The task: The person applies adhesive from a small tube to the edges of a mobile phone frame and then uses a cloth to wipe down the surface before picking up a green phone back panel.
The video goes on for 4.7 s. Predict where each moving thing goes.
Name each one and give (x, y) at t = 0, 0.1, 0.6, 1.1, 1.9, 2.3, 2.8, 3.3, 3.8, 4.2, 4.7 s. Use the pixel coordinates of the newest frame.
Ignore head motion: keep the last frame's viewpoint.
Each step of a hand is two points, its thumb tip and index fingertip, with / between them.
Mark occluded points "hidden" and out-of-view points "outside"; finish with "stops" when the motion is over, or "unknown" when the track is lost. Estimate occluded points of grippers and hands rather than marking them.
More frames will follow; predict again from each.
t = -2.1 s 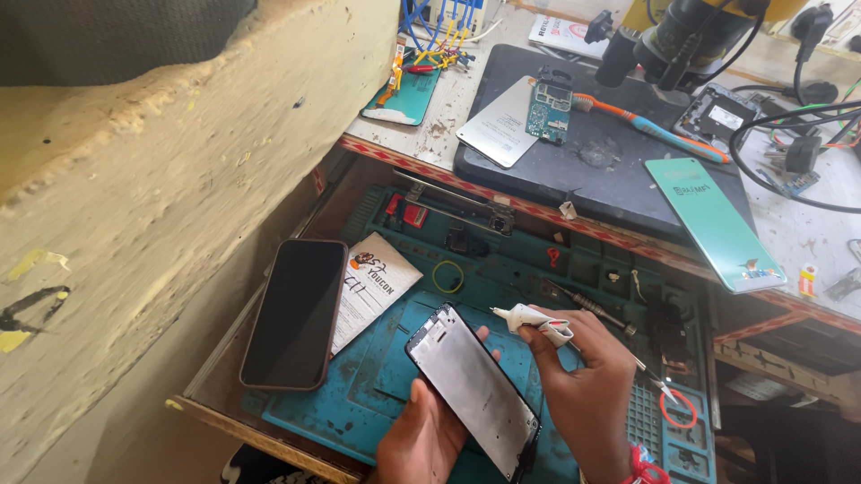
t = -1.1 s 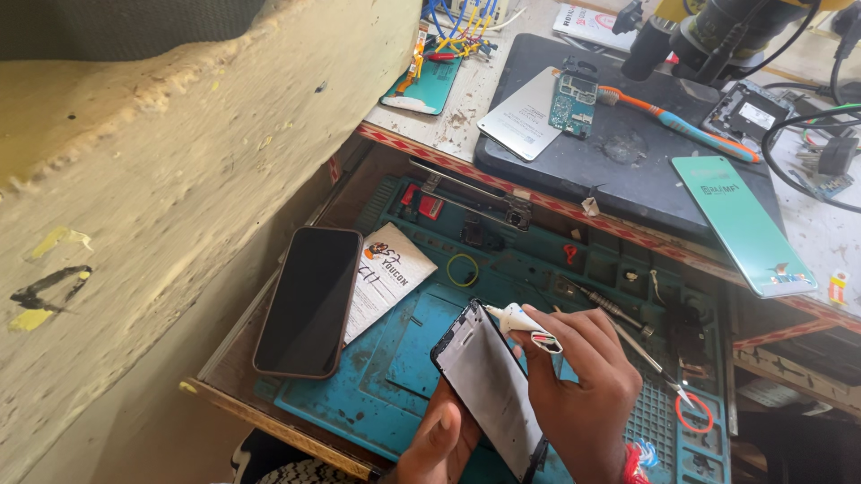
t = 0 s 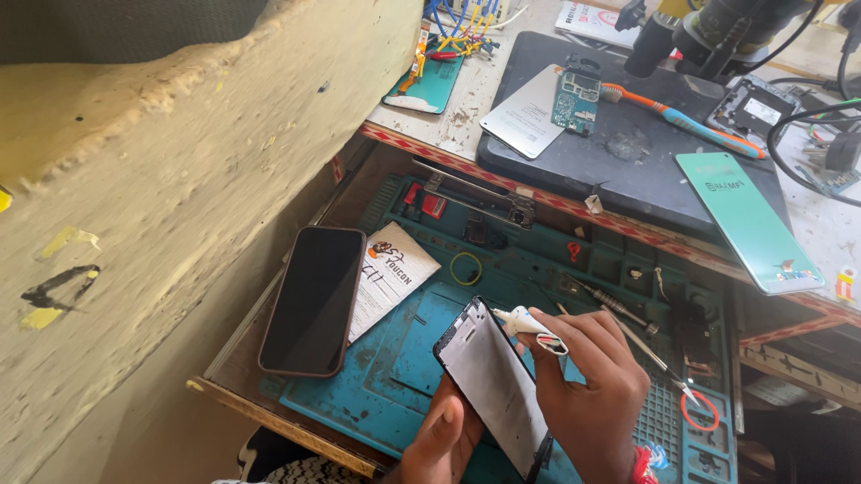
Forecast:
right hand: (528, 336)/(537, 305) (527, 337)/(539, 306) (525, 337)/(538, 303) (526, 336)/(534, 303) (528, 339)/(538, 307) (527, 332)/(532, 300) (529, 343)/(535, 311) (533, 343)/(536, 314) (540, 348)/(540, 318) stops

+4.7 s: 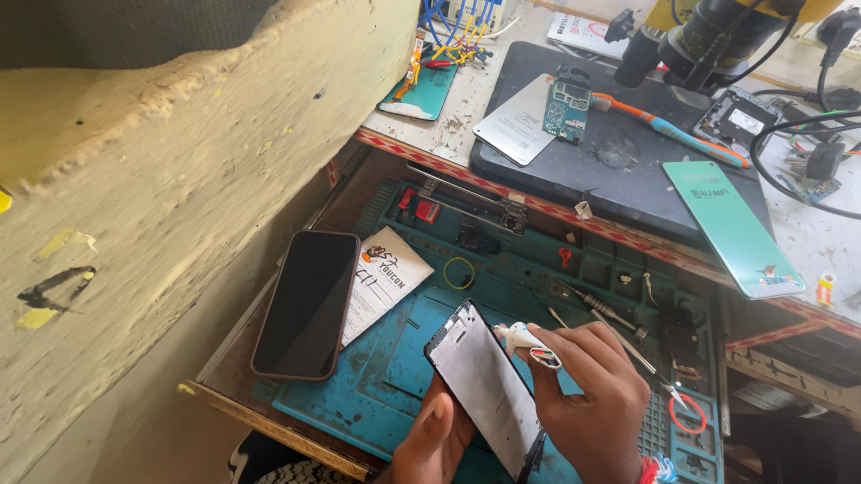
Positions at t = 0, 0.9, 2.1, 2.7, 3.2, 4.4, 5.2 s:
phone frame with grey inner plate: (484, 390) (489, 380) (465, 325) (488, 333) (501, 329) (488, 190) (466, 305)
small white adhesive tube: (527, 343) (613, 311) (570, 348) (573, 350) (575, 352) (575, 352) (576, 333)
left hand: (439, 384)/(470, 346) (405, 349)/(474, 313) (380, 347)/(409, 252) (393, 340)/(503, 355) (498, 383)/(487, 289) (327, 101)/(529, 114) (390, 242)/(488, 252)
right hand: (529, 356)/(533, 323) (610, 315)/(628, 290) (623, 333)/(552, 307) (682, 308)/(591, 285) (714, 317)/(655, 275) (705, 309)/(675, 279) (558, 346)/(571, 305)

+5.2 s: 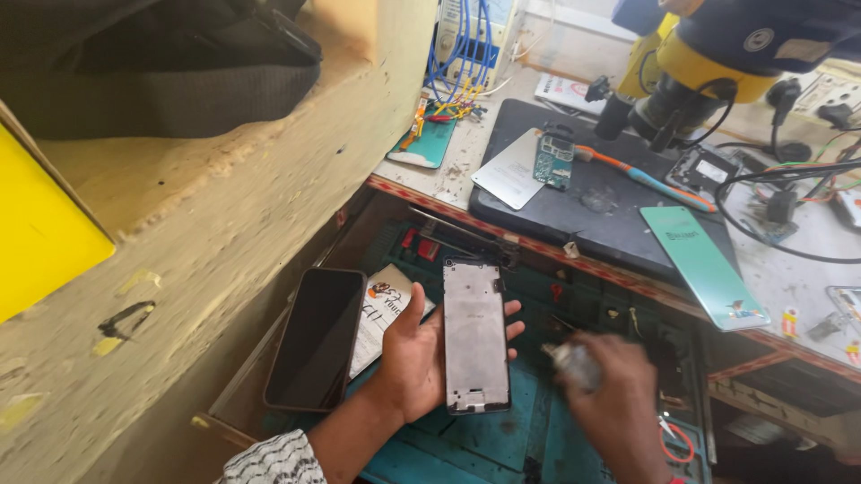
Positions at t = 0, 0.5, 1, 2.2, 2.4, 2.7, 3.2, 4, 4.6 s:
phone frame with grey inner plate: (475, 336) (480, 336) (496, 359) (510, 371) (501, 358) (492, 353) (498, 358) (494, 357) (473, 356)
left hand: (407, 279)/(493, 286) (411, 282)/(494, 286) (442, 297)/(519, 311) (455, 299)/(536, 321) (434, 290)/(523, 309) (433, 291)/(513, 304) (453, 302)/(523, 310) (453, 304)/(520, 308) (418, 295)/(500, 300)
right hand: (559, 376)/(571, 336) (525, 378)/(529, 373) (580, 357)/(587, 327) (611, 360)/(619, 334) (607, 351)/(617, 348) (604, 350)/(611, 347) (615, 345)/(628, 342) (586, 439)/(605, 438) (665, 363)/(684, 341)

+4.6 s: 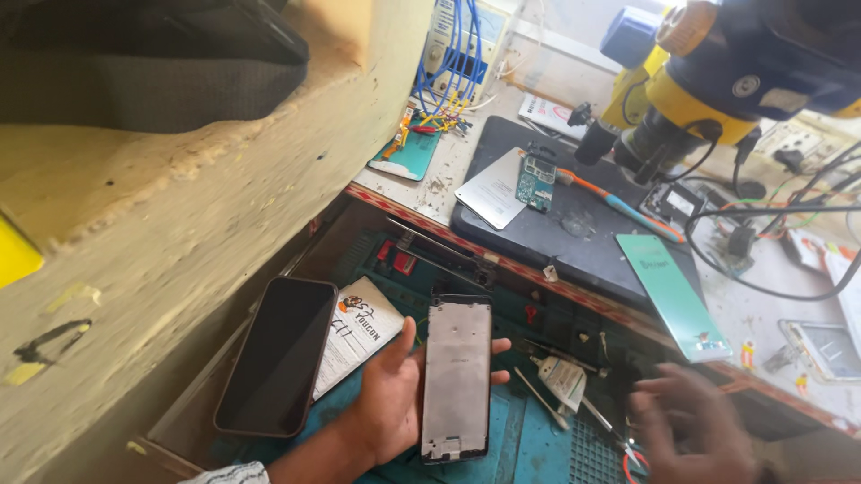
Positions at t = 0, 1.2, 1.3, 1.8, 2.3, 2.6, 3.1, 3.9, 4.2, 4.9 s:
phone frame with grey inner plate: (456, 378) (444, 372) (444, 372) (443, 372) (443, 376) (453, 380) (501, 404) (480, 406) (489, 413) (487, 415)
green phone panel: (673, 297) (712, 290) (718, 327) (698, 372) (677, 420) (663, 451) (620, 440) (616, 448) (604, 443) (601, 443)
left hand: (404, 312)/(486, 320) (388, 314)/(461, 309) (387, 314)/(458, 312) (382, 303)/(453, 308) (384, 305)/(456, 310) (417, 331)/(469, 326) (489, 432)/(495, 331) (470, 479)/(484, 393) (482, 483)/(503, 375) (489, 465)/(456, 307)
right hand: (643, 393)/(663, 371) (761, 324)/(766, 294) (802, 344)/(798, 317) (675, 482)/(625, 436) (661, 465)/(602, 415) (670, 458)/(599, 404) (694, 471)/(625, 413) outside/(627, 421) (678, 481)/(615, 421) (661, 475)/(597, 419)

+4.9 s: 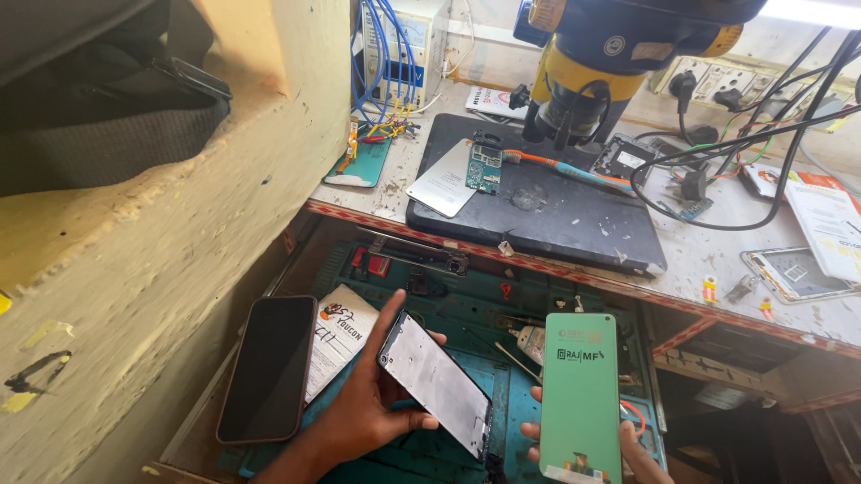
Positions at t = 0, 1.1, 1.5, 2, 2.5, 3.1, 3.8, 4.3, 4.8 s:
phone frame with grey inner plate: (435, 383) (440, 390) (446, 402) (470, 387) (460, 387) (453, 378) (455, 363) stops
green phone panel: (580, 399) (599, 398) (588, 387) (570, 370) (570, 354) (557, 365) (561, 368) stops
left hand: (437, 426)/(398, 294) (436, 408)/(397, 300) (434, 418)/(406, 299) (473, 426)/(449, 301) (470, 417)/(454, 307) (438, 384)/(435, 283) (437, 367)/(433, 276) (441, 364)/(436, 274) (445, 363)/(439, 274)
right hand: (619, 412)/(565, 375) (621, 393)/(558, 387) (648, 472)/(575, 395) (570, 424)/(579, 364) (562, 414)/(557, 345) (555, 408)/(548, 354) (563, 430)/(548, 364) (565, 435)/(552, 371) (563, 435)/(559, 371)

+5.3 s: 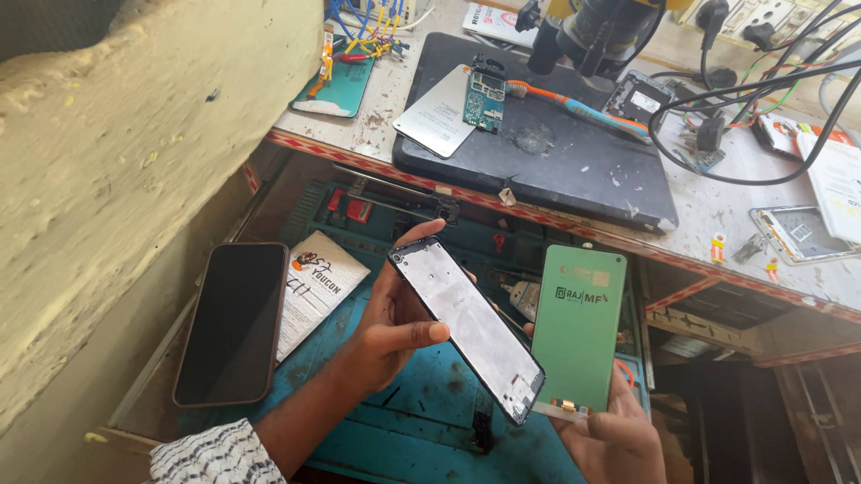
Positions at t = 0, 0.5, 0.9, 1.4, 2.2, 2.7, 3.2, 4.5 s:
phone frame with grey inner plate: (467, 329) (465, 334) (476, 355) (443, 349) (427, 362) (429, 362) (428, 360) (444, 358)
green phone panel: (577, 332) (574, 332) (596, 333) (520, 327) (495, 320) (491, 330) (483, 328) (449, 352)
left hand: (449, 332)/(439, 224) (449, 342)/(441, 227) (475, 378)/(461, 248) (447, 374)/(427, 242) (443, 384)/(415, 249) (439, 383)/(413, 248) (441, 382)/(410, 246) (436, 391)/(404, 244)
right hand: (583, 412)/(562, 329) (598, 409)/(556, 321) (615, 362)/(597, 305) (523, 386)/(538, 297) (502, 369)/(514, 297) (497, 373)/(508, 302) (487, 368)/(503, 295) (475, 378)/(479, 320)

